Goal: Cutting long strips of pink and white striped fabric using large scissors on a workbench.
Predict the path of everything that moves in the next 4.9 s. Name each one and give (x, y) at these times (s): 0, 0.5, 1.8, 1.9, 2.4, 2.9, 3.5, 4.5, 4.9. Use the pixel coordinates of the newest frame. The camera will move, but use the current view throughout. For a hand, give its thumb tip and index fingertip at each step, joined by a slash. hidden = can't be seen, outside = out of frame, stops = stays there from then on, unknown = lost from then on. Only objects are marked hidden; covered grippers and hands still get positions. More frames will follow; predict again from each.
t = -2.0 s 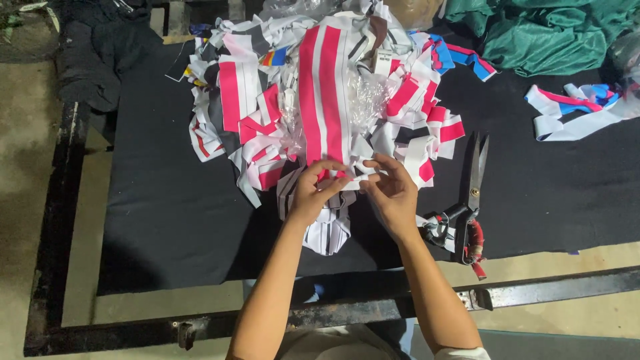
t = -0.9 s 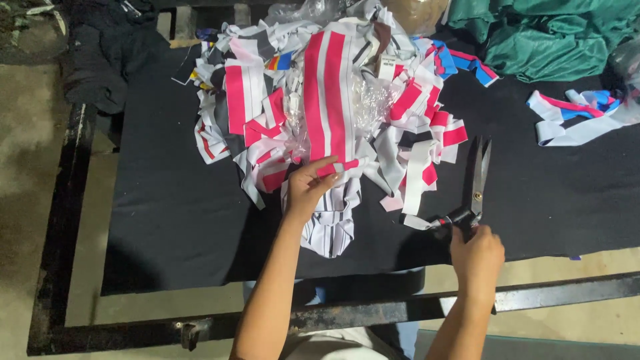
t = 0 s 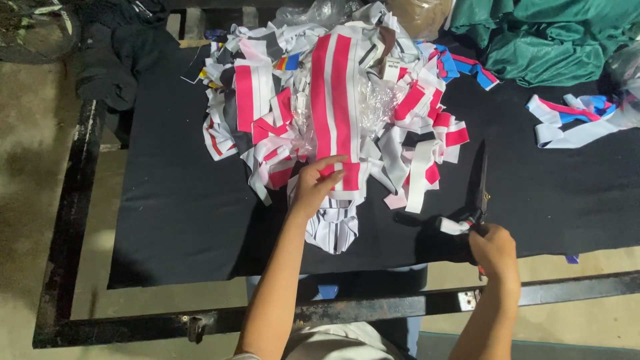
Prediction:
large tailor scissors: (481, 206) (485, 210) (379, 251) (370, 255) (374, 253) (372, 248) (377, 250) (380, 249) (383, 249)
left hand: (344, 172)/(348, 160) (341, 170)/(339, 153) (336, 180)/(331, 146) (336, 182)/(333, 147) (345, 197)/(346, 156) (344, 198)/(342, 148) stops
right hand: (475, 234)/(470, 244) (503, 224)/(484, 225) unknown

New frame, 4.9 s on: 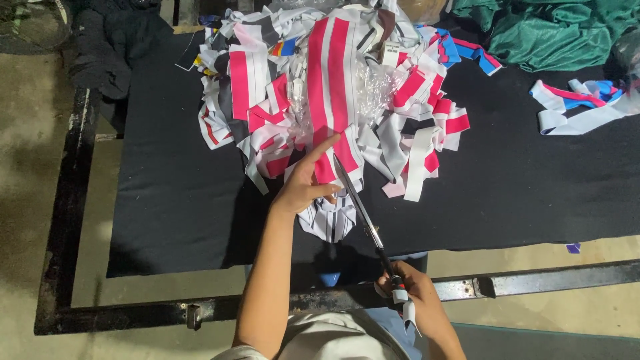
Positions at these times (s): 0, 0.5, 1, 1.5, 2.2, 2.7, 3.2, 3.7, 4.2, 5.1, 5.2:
pink and white striped fabric strip: (331, 99) (331, 99) (330, 99) (329, 97) (327, 104) (338, 148) (325, 105) (332, 33) (330, 92) stops
large tailor scissors: (374, 236) (375, 236) (376, 240) (478, 215) (466, 197) (469, 179) stops
left hand: (340, 188)/(338, 138) (340, 189)/(337, 138) (340, 188)/(339, 137) (337, 182)/(332, 135) (326, 161)/(336, 149) (335, 226)/(324, 191) (324, 79)/(319, 71) (325, 60)/(298, 22) (324, 155)/(307, 145) (346, 155)/(342, 158) (346, 154)/(342, 158)
right hand: (380, 278)/(389, 287) (379, 279)/(387, 288) (392, 297)/(389, 294) (462, 243)/(475, 267) (433, 212)/(452, 206) (350, 238)/(355, 245) (357, 101)/(364, 105) (365, 89)/(361, 82) (359, 156)/(355, 154) (358, 162)/(357, 158) (360, 163)/(363, 158)

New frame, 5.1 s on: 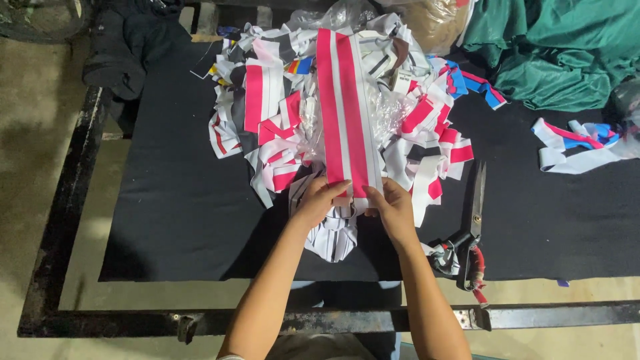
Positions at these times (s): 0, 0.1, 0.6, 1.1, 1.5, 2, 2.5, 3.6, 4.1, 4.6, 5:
pink and white striped fabric strip: (345, 116) (345, 114) (340, 107) (334, 109) stops
large tailor scissors: (475, 225) (475, 225) (475, 226) (470, 230) (463, 242) (375, 259) (368, 257) (351, 233) stops
left hand: (356, 177)/(351, 179) (355, 176)/(351, 179) (345, 174)/(349, 173) (334, 172)/(336, 169) (335, 171)/(335, 168) (345, 184)/(339, 166) (344, 189)/(342, 168) (340, 179)/(343, 166) (333, 170)/(336, 167) (334, 172)/(338, 168) (324, 169)/(316, 167)
right hand: (366, 185)/(365, 180) (368, 186)/(370, 180) (455, 247)/(468, 260) (449, 251)/(468, 269) (476, 260)/(459, 267) (403, 332)/(371, 308) (388, 325)/(373, 321) (359, 283)/(350, 280) (352, 288)/(350, 265) (336, 287)/(344, 278) (363, 294)/(348, 279)

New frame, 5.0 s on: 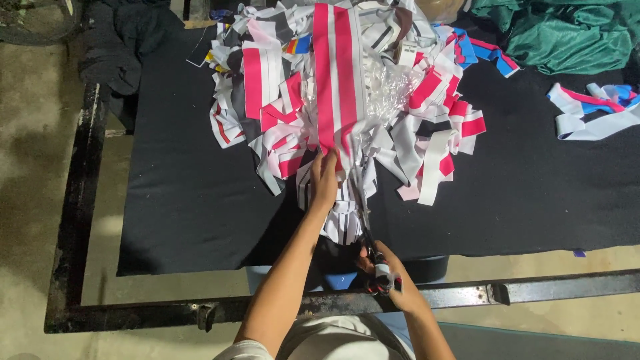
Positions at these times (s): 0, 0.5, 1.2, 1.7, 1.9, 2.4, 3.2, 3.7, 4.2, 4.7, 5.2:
large tailor scissors: (363, 214) (362, 215) (366, 214) (362, 205) stops
left hand: (332, 152)/(323, 151) (335, 150)/(336, 138) (340, 150)/(340, 133) (343, 153)/(326, 139) (347, 153)/(337, 133) (342, 153)/(330, 133) (340, 157)/(330, 139) (340, 156)/(324, 143) stops
right hand: (380, 276)/(363, 262) (378, 267)/(363, 262) (372, 255)/(371, 264) (371, 252)/(359, 252) (363, 240)/(357, 247) (365, 240)/(355, 245) (368, 243)/(361, 252) (367, 242)/(367, 253) (363, 238)/(366, 252) stops

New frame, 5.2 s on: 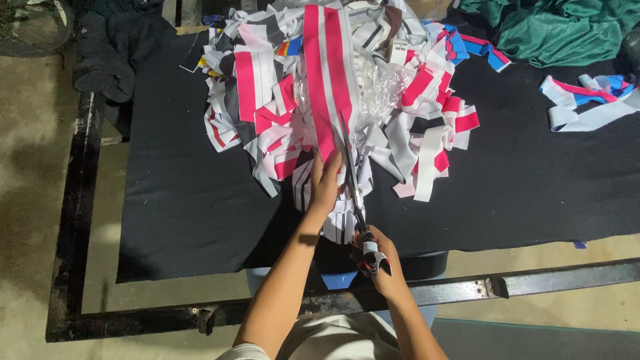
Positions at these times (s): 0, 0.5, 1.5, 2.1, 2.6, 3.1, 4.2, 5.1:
large tailor scissors: (356, 202) (355, 202) (355, 203) (355, 202) (387, 238) (495, 212) (490, 213) (490, 213)
left hand: (337, 156)/(318, 144) (337, 157)/(318, 144) (337, 157)/(319, 148) (337, 157)/(319, 146) (332, 153)/(315, 147) (332, 151)/(326, 149) (355, 160)/(353, 167) (367, 163)/(363, 177)
right hand: (362, 239)/(359, 250) (362, 240)/(364, 252) (362, 244)/(363, 253) (360, 240)/(362, 253) (419, 289)/(408, 270) (475, 237)/(484, 259) (357, 168)/(360, 145) (372, 169)/(363, 162)

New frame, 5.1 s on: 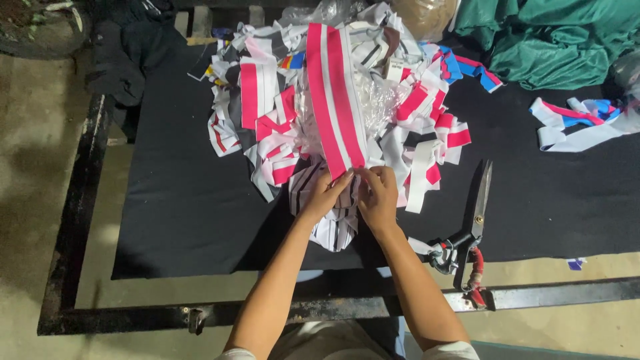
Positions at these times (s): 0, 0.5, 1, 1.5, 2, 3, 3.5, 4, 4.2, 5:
pink and white striped fabric strip: (333, 101) (329, 97) (346, 154) (366, 189) (330, 95) (336, 110) (338, 118) (336, 115) (335, 111) (331, 111)
left hand: (358, 171)/(354, 185) (333, 165)/(331, 168) (371, 251)/(379, 240) (383, 282)/(392, 278) (342, 187)/(343, 172) (347, 168)/(345, 167) (338, 158)/(339, 169) (343, 161)/(340, 163) (342, 163)/(334, 164) (333, 163)/(332, 156)
right hand: (364, 177)/(356, 170) (338, 189)/(338, 179) (382, 162)/(357, 167) (377, 144)/(364, 141) (345, 38)/(365, 40) (375, 168)/(372, 172) (369, 162)/(360, 164) (359, 179)/(362, 175) (355, 178)/(360, 173) (446, 256)/(465, 265)

